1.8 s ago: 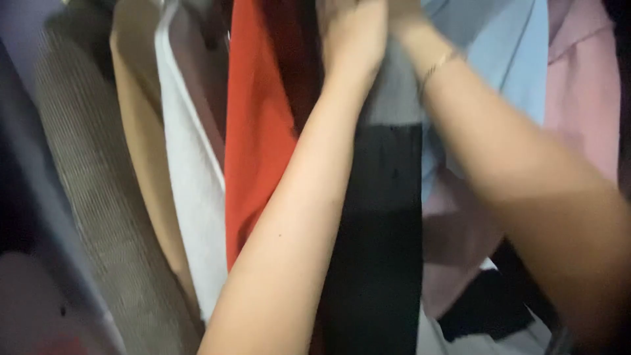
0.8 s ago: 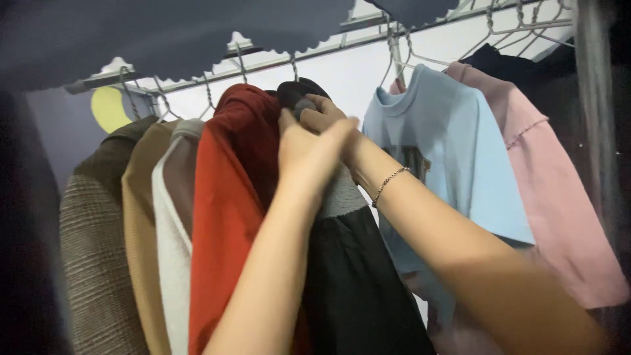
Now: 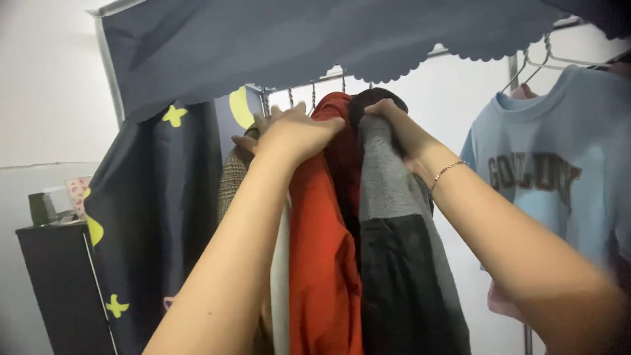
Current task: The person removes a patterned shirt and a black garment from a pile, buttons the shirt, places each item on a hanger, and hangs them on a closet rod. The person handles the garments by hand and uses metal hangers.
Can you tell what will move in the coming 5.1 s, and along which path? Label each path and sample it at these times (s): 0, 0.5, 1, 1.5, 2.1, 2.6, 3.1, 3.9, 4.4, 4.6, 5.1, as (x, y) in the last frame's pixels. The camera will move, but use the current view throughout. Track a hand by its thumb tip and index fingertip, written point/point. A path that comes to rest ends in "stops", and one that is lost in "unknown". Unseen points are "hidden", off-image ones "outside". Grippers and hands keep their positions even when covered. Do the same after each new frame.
gray short-sleeved top: (392, 192) (347, 207) (373, 251) (402, 237) (360, 217) (355, 193) (307, 336) outside stops
black hooded jacket: (399, 281) (356, 287) (335, 326) (337, 326) (337, 326) (327, 255) outside outside outside outside outside
red hoodie: (323, 242) (287, 262) outside hidden hidden hidden hidden hidden hidden hidden hidden
white and mauve jacket: (280, 276) (264, 260) (248, 234) (232, 210) stops
tan jacket: (266, 316) (253, 287) (242, 262) (232, 239) stops
brown plaid blazer: (237, 187) (244, 302) (213, 210) (192, 239) (192, 239) (192, 239) (192, 239) (192, 239) (192, 239) outside outside
left hand: (343, 125)/(299, 104) (316, 113)/(294, 110) (321, 151)/(281, 122) (359, 220)/(374, 150) (352, 291)/(337, 247) (424, 310)/(403, 258) (385, 249)/(305, 179) outside outside outside outside
right hand: (370, 107)/(360, 121) (318, 107)/(319, 96) (356, 211)/(359, 191) (407, 177)/(424, 170) (363, 188)/(354, 191) (373, 192)/(382, 190) (394, 282)/(365, 258) outside outside outside outside

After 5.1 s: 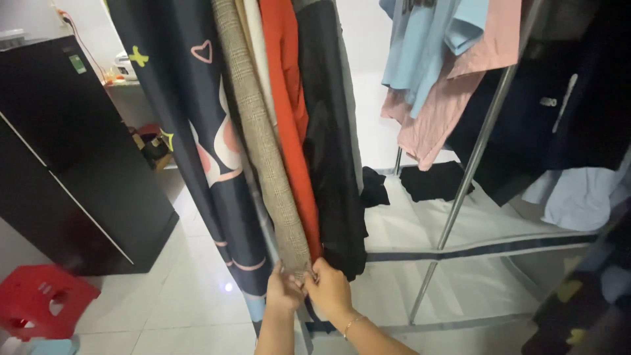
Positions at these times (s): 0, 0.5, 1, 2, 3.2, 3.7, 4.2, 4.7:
brown plaid blazer: (261, 143) (261, 153) (259, 164) (259, 164) hidden hidden hidden hidden
left hand: (283, 260)/(299, 259) (292, 275)/(304, 272) (323, 300)/(327, 303) (354, 270)/(334, 254) (584, 336)/(570, 331) outside outside outside
right hand: (307, 273)/(317, 273) (316, 310)/(325, 305) (363, 272)/(365, 269) (339, 220)/(344, 224) outside outside outside outside

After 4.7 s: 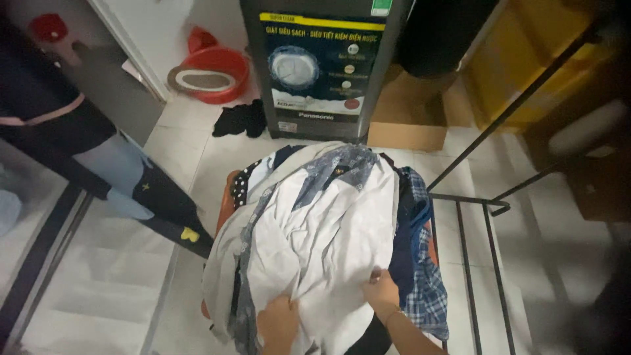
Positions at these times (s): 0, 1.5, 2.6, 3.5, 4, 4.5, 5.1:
gray patterned button-up shirt: (323, 247) (312, 248) (306, 249) (303, 266) (306, 260) (293, 261) (271, 272)
left hand: (295, 305)/(285, 302) (272, 199)/(268, 208) (261, 185)/(255, 192) (306, 229)/(282, 190) (305, 253)/(297, 249) (286, 228)/(275, 229) (295, 195)/(281, 176)
right hand: (364, 282)/(373, 276) (357, 181)/(360, 156) (348, 251)/(364, 227) (299, 201)/(296, 206) (342, 203)/(338, 210) (276, 331)/(285, 322) (314, 240)/(301, 210)

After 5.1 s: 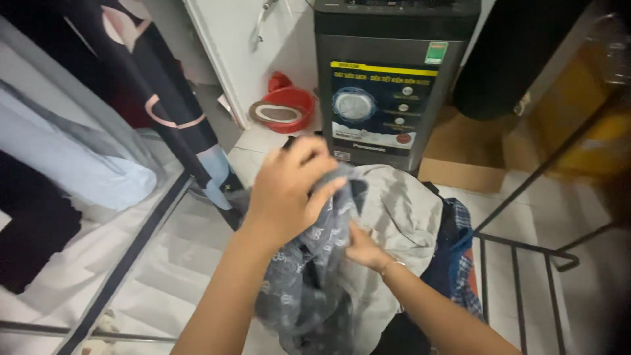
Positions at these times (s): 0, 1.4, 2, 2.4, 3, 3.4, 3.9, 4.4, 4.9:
gray patterned button-up shirt: (308, 261) (353, 250) (357, 242) (359, 240) (351, 237) (356, 231) (356, 238) (381, 266) (407, 282)
left hand: (338, 185)/(330, 169) (294, 239)/(296, 245) (268, 227)/(270, 230) (335, 263)/(328, 276) (302, 256)/(288, 260) (292, 223)/(285, 223) (318, 225)/(313, 225) (328, 222)/(332, 203) (368, 250)/(369, 235)
right hand: (346, 250)/(337, 221) (424, 255)/(418, 258) (445, 221)/(445, 219) (399, 258)/(401, 260) (434, 238)/(445, 227) (369, 280)/(374, 249) (351, 229)/(355, 225) (386, 234)/(380, 230) (417, 223)/(409, 217)

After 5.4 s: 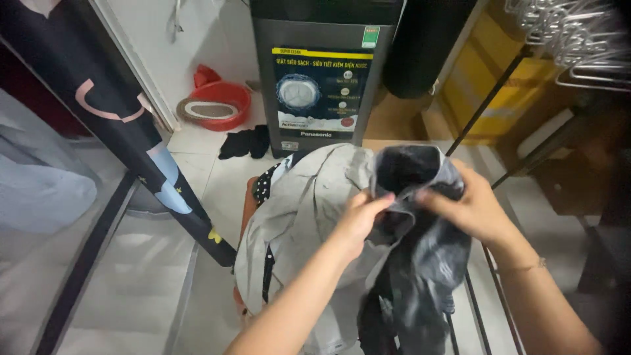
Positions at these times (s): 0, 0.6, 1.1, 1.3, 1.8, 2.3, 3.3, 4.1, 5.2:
gray patterned button-up shirt: (419, 251) (541, 238) (497, 202) (376, 207) (338, 234) (341, 231) (334, 227) (331, 234) (335, 227)
left hand: (391, 194)/(395, 191) (410, 308)/(412, 272) (374, 294)/(361, 286) (314, 244)/(291, 236) (296, 267)/(272, 256) (297, 269)/(292, 272) (306, 280)/(286, 284) (288, 276)/(282, 291) (349, 314)/(339, 308)
right hand: (422, 196)/(421, 178) (560, 229)/(560, 206) (528, 159)/(526, 139) (404, 123)/(428, 88) (379, 261)/(394, 245) (353, 282)/(359, 283) (336, 321)/(335, 311) (355, 306)/(372, 298) (367, 317)/(376, 313)

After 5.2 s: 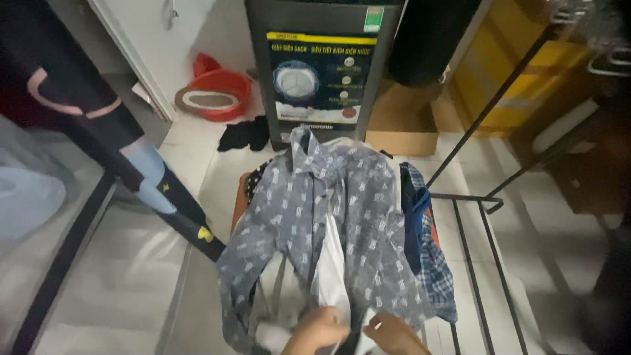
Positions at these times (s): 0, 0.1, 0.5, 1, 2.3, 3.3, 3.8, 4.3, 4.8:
gray patterned button-up shirt: (330, 237) (330, 239) (320, 236) (328, 223) (345, 212) (337, 222) (337, 227) stops
left hand: (347, 330)/(336, 323) (322, 301)/(316, 301) (306, 235)/(301, 231) (323, 177)/(313, 175) (268, 213)/(258, 217) (302, 273)/(290, 273) (350, 300)/(345, 293) (344, 324)/(337, 311) (347, 317)/(340, 316)
right hand: (365, 331)/(375, 325) (377, 304)/(383, 304) (400, 243)/(400, 242) (395, 209)/(389, 195) (341, 176)/(344, 178) (354, 282)/(363, 268) (378, 330)/(380, 305) (355, 274)/(352, 278) (374, 302)/(372, 304)

